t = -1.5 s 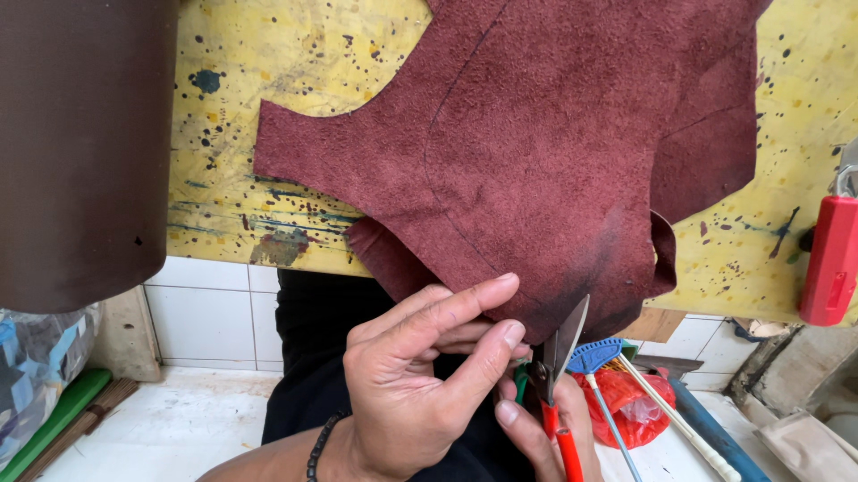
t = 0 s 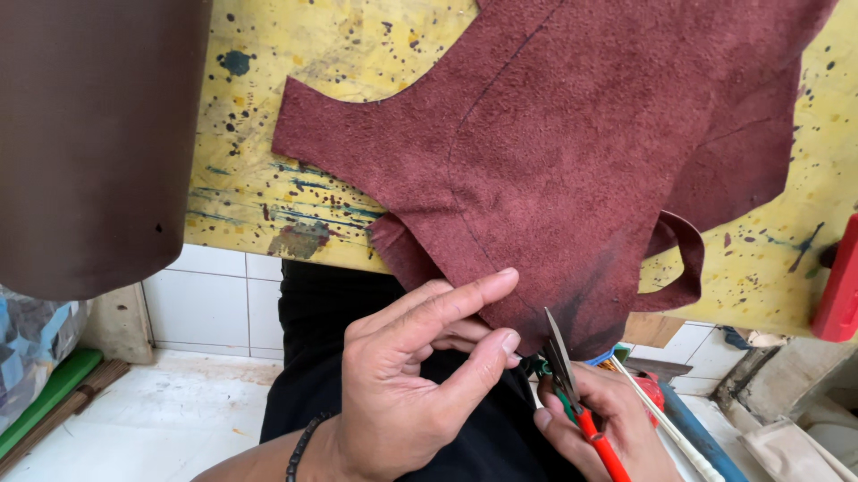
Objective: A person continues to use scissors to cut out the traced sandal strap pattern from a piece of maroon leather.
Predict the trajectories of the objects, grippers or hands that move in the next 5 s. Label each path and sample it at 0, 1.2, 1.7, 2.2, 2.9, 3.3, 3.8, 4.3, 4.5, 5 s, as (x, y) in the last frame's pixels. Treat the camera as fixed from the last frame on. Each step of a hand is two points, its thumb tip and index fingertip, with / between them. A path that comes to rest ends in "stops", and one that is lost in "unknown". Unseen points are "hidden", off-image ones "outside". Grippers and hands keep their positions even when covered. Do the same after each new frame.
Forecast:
red-handled scissors: (568, 386) (562, 381) (561, 379) (560, 380) (560, 377) (558, 376) (555, 376) stops
maroon leather piece with traced strap pattern: (556, 161) (542, 154) (545, 149) (532, 150) (521, 155) (521, 153) (523, 152) stops
left hand: (513, 334)/(509, 276) (498, 327)/(496, 273) (494, 326)/(493, 273) (483, 318)/(474, 258) (475, 315)/(469, 259) (474, 318)/(467, 260) (473, 321)/(466, 259) (474, 318)/(471, 256) (475, 320)/(469, 254) (466, 314)/(457, 248)

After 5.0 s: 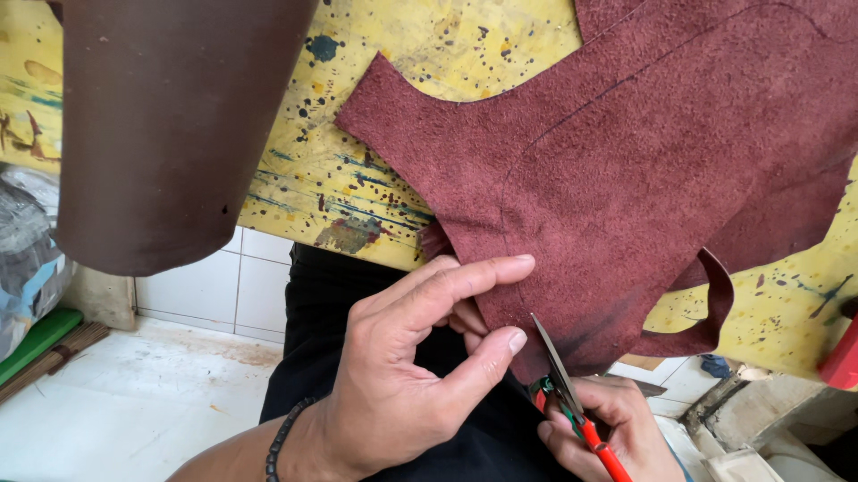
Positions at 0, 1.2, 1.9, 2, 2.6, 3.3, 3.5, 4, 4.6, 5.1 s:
red-handled scissors: (566, 390) (560, 391) (560, 396) (560, 396) (545, 400) (536, 391) (530, 397) (517, 386) (512, 370) (508, 373)
maroon leather piece with traced strap pattern: (611, 174) (624, 172) (648, 180) (650, 179) (680, 188) (689, 186) (699, 195) (705, 215) (728, 220) (708, 224)
left hand: (520, 328)/(524, 262) (527, 335)/(517, 252) (541, 348)/(533, 264) (543, 350)/(535, 265) (542, 344)/(527, 259) (541, 349)/(531, 264) (545, 359)/(534, 274) (545, 382)/(522, 278) (546, 364)/(532, 271) (544, 352)/(532, 280)
right hand: (541, 420)/(582, 436) (531, 421)/(573, 436) (522, 407)/(510, 407) (522, 407)/(513, 411) (509, 410)/(521, 416) (501, 403)/(518, 415) (494, 403)/(527, 418) (476, 397)/(493, 410) (478, 394)/(513, 417) (476, 397)/(509, 408)

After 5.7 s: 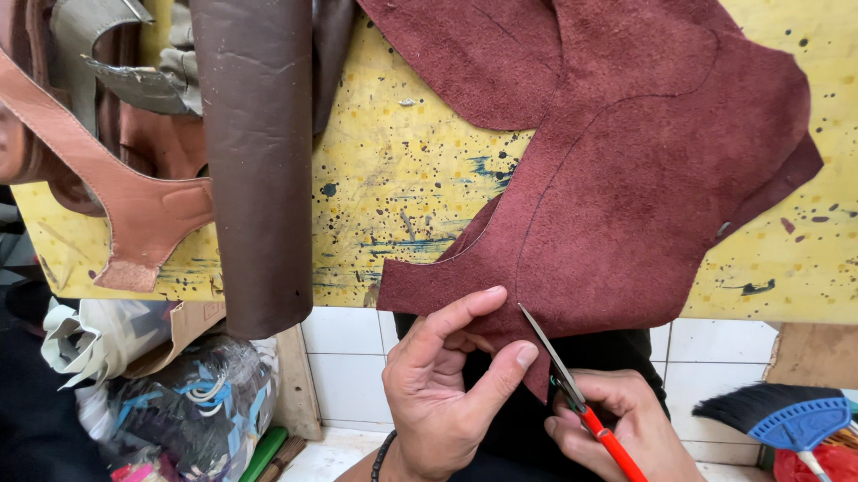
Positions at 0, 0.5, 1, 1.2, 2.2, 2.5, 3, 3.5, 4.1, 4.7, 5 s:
red-handled scissors: (572, 394) (633, 378) (578, 368) (564, 377) (553, 381) (550, 382) (557, 386) (555, 388) (550, 403) stops
maroon leather piece with traced strap pattern: (617, 205) (670, 199) (515, 203) (501, 213) (499, 233) (495, 235) (479, 269) (480, 233) (473, 230) stops
left hand: (528, 348)/(493, 295) (594, 307)/(583, 226) (509, 322)/(467, 249) (493, 331)/(446, 266) (499, 349)/(440, 292) (491, 352)/(435, 295) (456, 366)/(469, 201) (467, 377)/(492, 273) (474, 387)/(477, 274) (477, 385)/(471, 278) (481, 384)/(474, 279)
right hand: (549, 419)/(589, 432) (583, 406)/(631, 426) (555, 409)/(609, 419) (538, 412)/(586, 420) (526, 400)/(562, 416) (522, 406)/(563, 420) (533, 408)/(574, 427) (531, 411)/(578, 426) (511, 430)/(515, 434) (509, 420)/(509, 425) (509, 426)/(510, 427)

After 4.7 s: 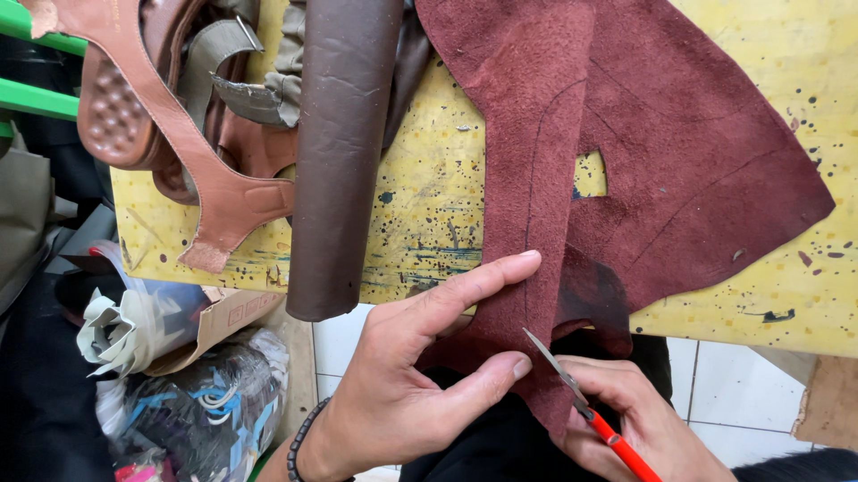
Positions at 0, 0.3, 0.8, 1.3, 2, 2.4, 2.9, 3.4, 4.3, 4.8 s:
maroon leather piece with traced strap pattern: (527, 228) (527, 228) (524, 226) (514, 233) (508, 233) (496, 242) (488, 242) stops
left hand: (525, 359)/(527, 263) (528, 360)/(528, 266) (532, 363)/(527, 266) (536, 368)/(520, 269) (510, 349)/(517, 297) (514, 358)/(510, 286) (516, 357)/(505, 282) (521, 360)/(502, 283) (532, 370)/(505, 280) (515, 350)/(493, 274)
right hand: (543, 412)/(540, 421) (541, 421)/(541, 424) (541, 409)/(546, 424) (544, 417)/(570, 429) (543, 423)/(576, 438) (532, 419)/(550, 432) (542, 417)/(577, 432) (540, 419)/(574, 437) (533, 421)/(560, 427) (536, 421)/(572, 436)

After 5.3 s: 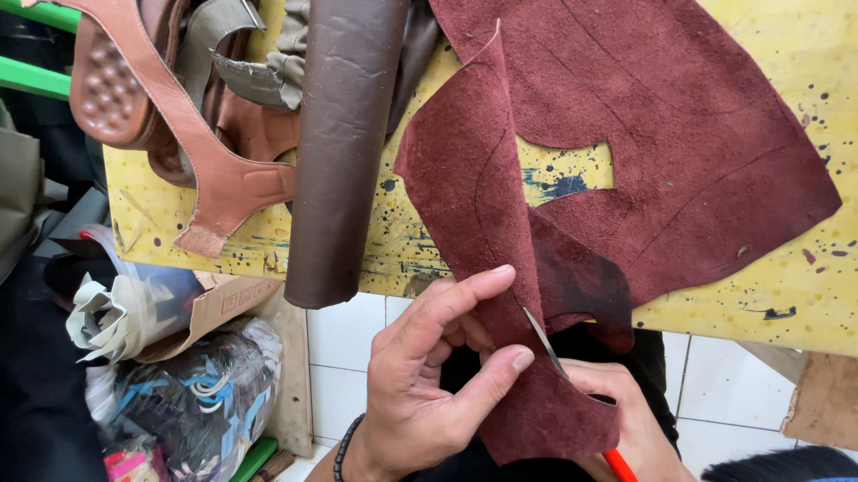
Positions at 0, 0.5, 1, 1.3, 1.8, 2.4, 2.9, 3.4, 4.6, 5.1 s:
maroon leather piece with traced strap pattern: (493, 241) (491, 242) (496, 246) (493, 245) (486, 240) (509, 247) (501, 251) (516, 251) (508, 255) (507, 252)
left hand: (525, 353)/(502, 275) (525, 355)/(496, 275) (538, 372)/(499, 274) (534, 371)/(493, 274) (509, 338)/(479, 260) (532, 352)/(502, 274) (525, 355)/(480, 262) (545, 373)/(504, 275) (512, 327)/(507, 297) (516, 327)/(504, 277)
right hand: (539, 420)/(522, 416) (530, 420)/(529, 424) (530, 424)/(499, 384) (530, 425)/(498, 384) (540, 425)/(557, 437) (535, 403)/(551, 418) (531, 409)/(547, 422) (523, 404)/(515, 391) (527, 398)/(542, 411) (519, 405)/(528, 409)

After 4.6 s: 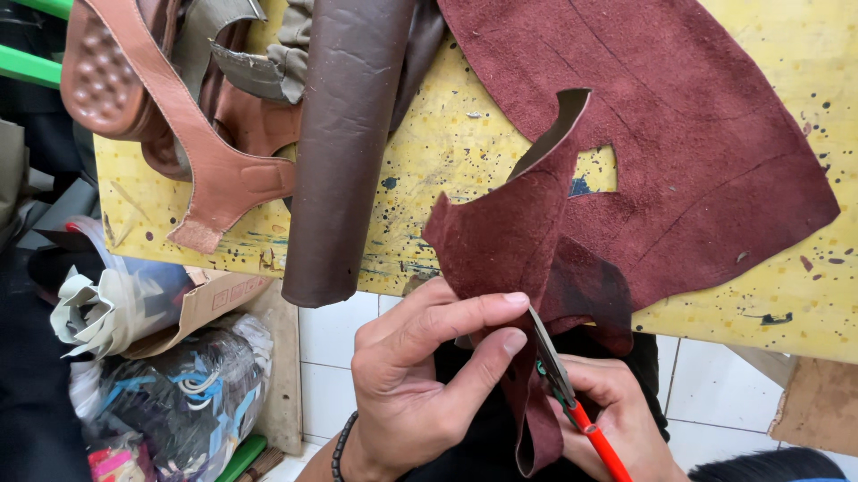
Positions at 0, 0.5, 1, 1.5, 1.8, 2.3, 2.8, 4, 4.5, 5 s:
maroon leather piece with traced strap pattern: (515, 257) (513, 254) (502, 250) (500, 249) (500, 251) (506, 253) (505, 254) (502, 262) (509, 275) (527, 298)
left hand: (518, 330)/(514, 300) (521, 330)/(511, 279) (512, 322)/(486, 269) (511, 327)/(477, 268) (514, 332)/(477, 266) (517, 334)/(484, 272) (517, 338)/(479, 277) (524, 346)/(466, 269) (479, 350)/(440, 273) (498, 325)/(477, 220)
right hand: (526, 400)/(540, 413) (519, 408)/(527, 411) (515, 410)/(504, 391) (515, 404)/(503, 396) (511, 398)/(515, 404) (511, 392)/(522, 407) (512, 399)/(520, 409) (508, 399)/(524, 412) (512, 402)/(552, 424) (511, 436)/(552, 445)

